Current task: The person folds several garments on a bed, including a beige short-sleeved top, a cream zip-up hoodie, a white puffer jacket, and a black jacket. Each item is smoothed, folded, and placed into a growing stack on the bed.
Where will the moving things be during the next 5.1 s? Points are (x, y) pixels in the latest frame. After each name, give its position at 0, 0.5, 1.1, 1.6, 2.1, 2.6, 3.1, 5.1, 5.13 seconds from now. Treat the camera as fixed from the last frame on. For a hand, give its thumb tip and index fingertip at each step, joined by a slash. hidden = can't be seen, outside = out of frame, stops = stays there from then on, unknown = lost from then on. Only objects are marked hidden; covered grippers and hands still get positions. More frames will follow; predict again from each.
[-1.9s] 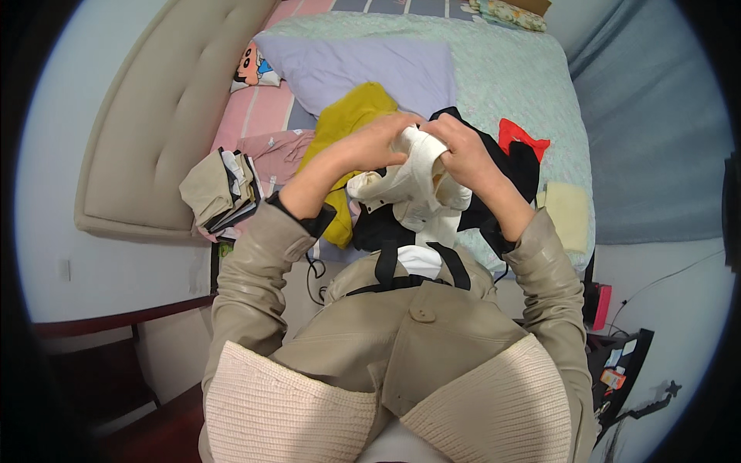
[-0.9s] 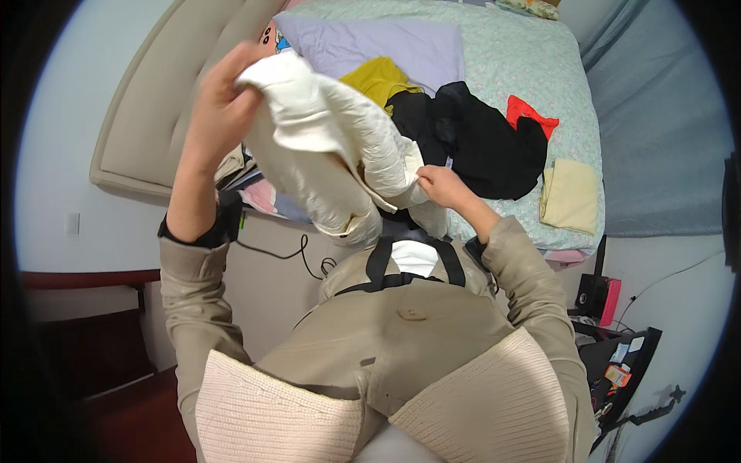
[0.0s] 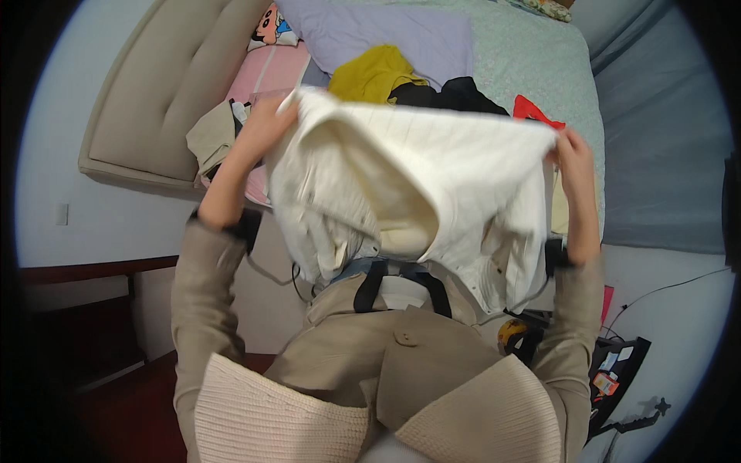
white quilted jacket: (411, 185) (394, 149) (401, 151) (418, 135) (417, 136) (406, 130) (403, 144) stops
left hand: (296, 111)/(292, 109) (335, 184)/(330, 187) (355, 132)/(355, 140) (416, 92)/(414, 99) (416, 97)/(407, 102) (382, 78)/(373, 79) (390, 132)/(385, 137) (402, 135)/(403, 128) (402, 135)/(403, 128)
right hand: (559, 139)/(553, 142) (435, 177)/(433, 182) (432, 187)/(441, 179) (441, 184)/(443, 174) (415, 191)/(421, 184) (410, 192)/(418, 186) (412, 193)/(418, 186) (483, 197)/(476, 200) (486, 197)/(480, 199)

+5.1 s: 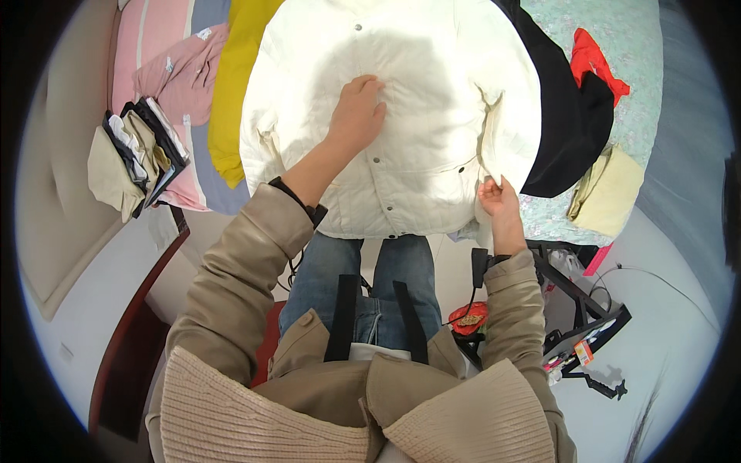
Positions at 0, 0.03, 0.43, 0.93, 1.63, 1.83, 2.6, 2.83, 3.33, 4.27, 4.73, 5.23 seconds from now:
white quilted jacket: (391, 116) (393, 114) (389, 108) (378, 105) (388, 111) (400, 107) (311, 158) (391, 112) (390, 112) (401, 108) (364, 100) (339, 120)
left hand: (381, 105)/(381, 86) (380, 104)/(381, 87) (343, 76)/(348, 78) (267, 73)/(282, 75) (266, 185)/(256, 179) (268, 199)/(262, 197) (189, 127)/(216, 110) (262, 125)/(267, 122) (279, 75)/(274, 66) (429, 114)/(439, 87) (331, 82)/(369, 87) (281, 99)/(287, 103)
right hand: (505, 177)/(494, 177) (509, 177)/(501, 178) (582, 142)/(592, 135) (484, 114)/(481, 94) (494, 143)/(497, 121) (465, 151)/(466, 134) (450, 148)/(453, 143) (456, 138)/(458, 138) (503, 100)/(494, 98) (506, 132)/(515, 119) (362, 155)/(364, 101) (349, 211)/(347, 183)

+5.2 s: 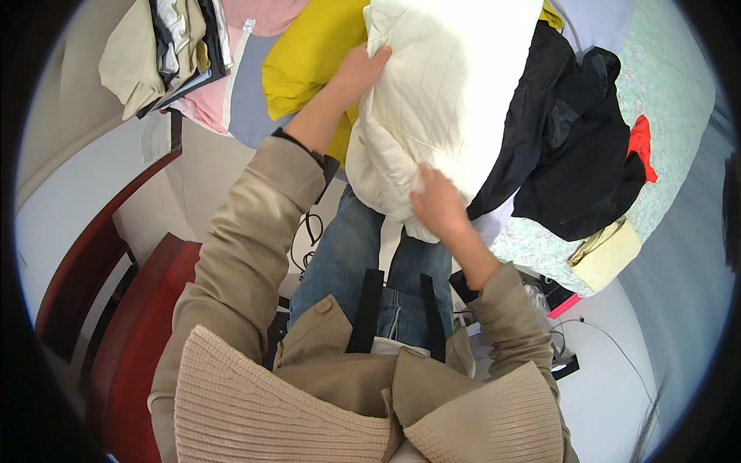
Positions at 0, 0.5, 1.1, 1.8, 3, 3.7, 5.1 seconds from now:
white quilted jacket: (440, 98) (438, 105) (502, 90) (469, 112) (585, 289) (646, 396) outside
black jacket with white neck label: hidden hidden (428, 192) (428, 192) (428, 192) (428, 192) (476, 114)
left hand: (391, 49)/(385, 55) (396, 60)/(382, 67) outside (399, 141)/(390, 126) (441, 143)/(426, 146) (547, 243)/(528, 236) (454, 127)/(447, 109)
right hand: (411, 191)/(417, 162) (484, 125)/(507, 122) (624, 126)/(611, 106) (478, 192)/(487, 178) (566, 284)/(557, 254) (624, 345)/(627, 330) (537, 255)/(536, 248)

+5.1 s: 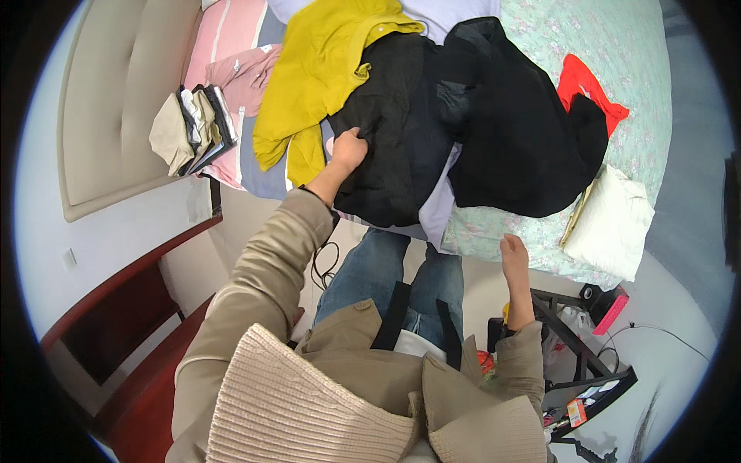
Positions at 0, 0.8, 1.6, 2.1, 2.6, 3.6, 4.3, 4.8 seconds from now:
black jacket with white neck label: (388, 127) (471, 259) (381, 443) outside hidden outside (304, 459) (458, 419)
left hand: (362, 140)/(359, 131) (345, 235)/(355, 222) (276, 311)/(320, 310) unknown
right hand: (502, 240)/(504, 235) (568, 319)/(569, 257) (599, 417)/(594, 362) (580, 330)/(604, 283) (239, 384)/outside outside/(535, 454) outside/(449, 462) unknown

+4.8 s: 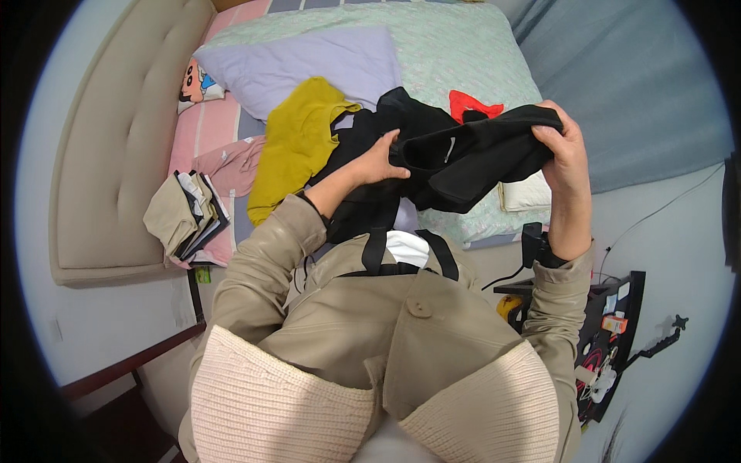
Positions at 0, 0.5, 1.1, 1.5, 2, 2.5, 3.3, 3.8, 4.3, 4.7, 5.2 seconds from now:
black jacket with white neck label: (469, 160) (430, 174) (399, 167) (424, 249) (370, 195) (373, 186) (366, 184) (329, 157) (373, 186) (365, 182) (365, 183)
left hand: (403, 178)/(398, 131) (356, 121)/(358, 120) (286, 142)/(282, 144) (311, 263)/(297, 263) (305, 140)/(292, 142) (291, 240)/(282, 240) (261, 248)/(259, 252) (302, 163)/(307, 158) (305, 181)/(305, 186) (294, 165)/(299, 168) (292, 169)/(296, 176)
right hand: (534, 126)/(526, 120) (526, 162)/(524, 163) (536, 156)/(533, 153) (568, 193)/(561, 190) (459, 98)/(461, 99) (389, 211)/(392, 206) (370, 220)/(372, 219) (387, 181)/(387, 185) (411, 167)/(419, 165) (417, 146)/(420, 145) (410, 148)/(410, 149)

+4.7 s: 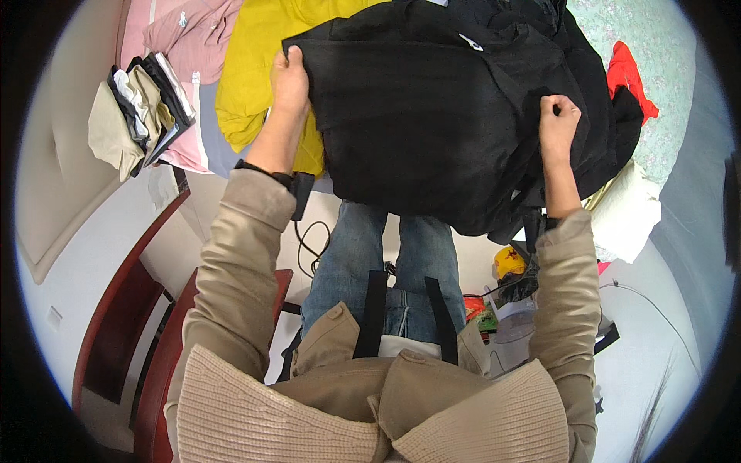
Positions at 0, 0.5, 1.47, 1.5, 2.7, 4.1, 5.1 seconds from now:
left hand: (296, 47)/(307, 50) (294, 47)/(302, 57) (311, 63)/(293, 66) (314, 68)/(294, 69) (314, 89)/(318, 93) (306, 95)/(299, 112) (326, 99)/(305, 99)
right hand: (544, 99)/(548, 98) (533, 100)/(530, 96) (526, 205)/(543, 201) (513, 211)/(536, 205) (467, 174)/(459, 155) (543, 143)/(545, 129) (540, 133)/(534, 135)

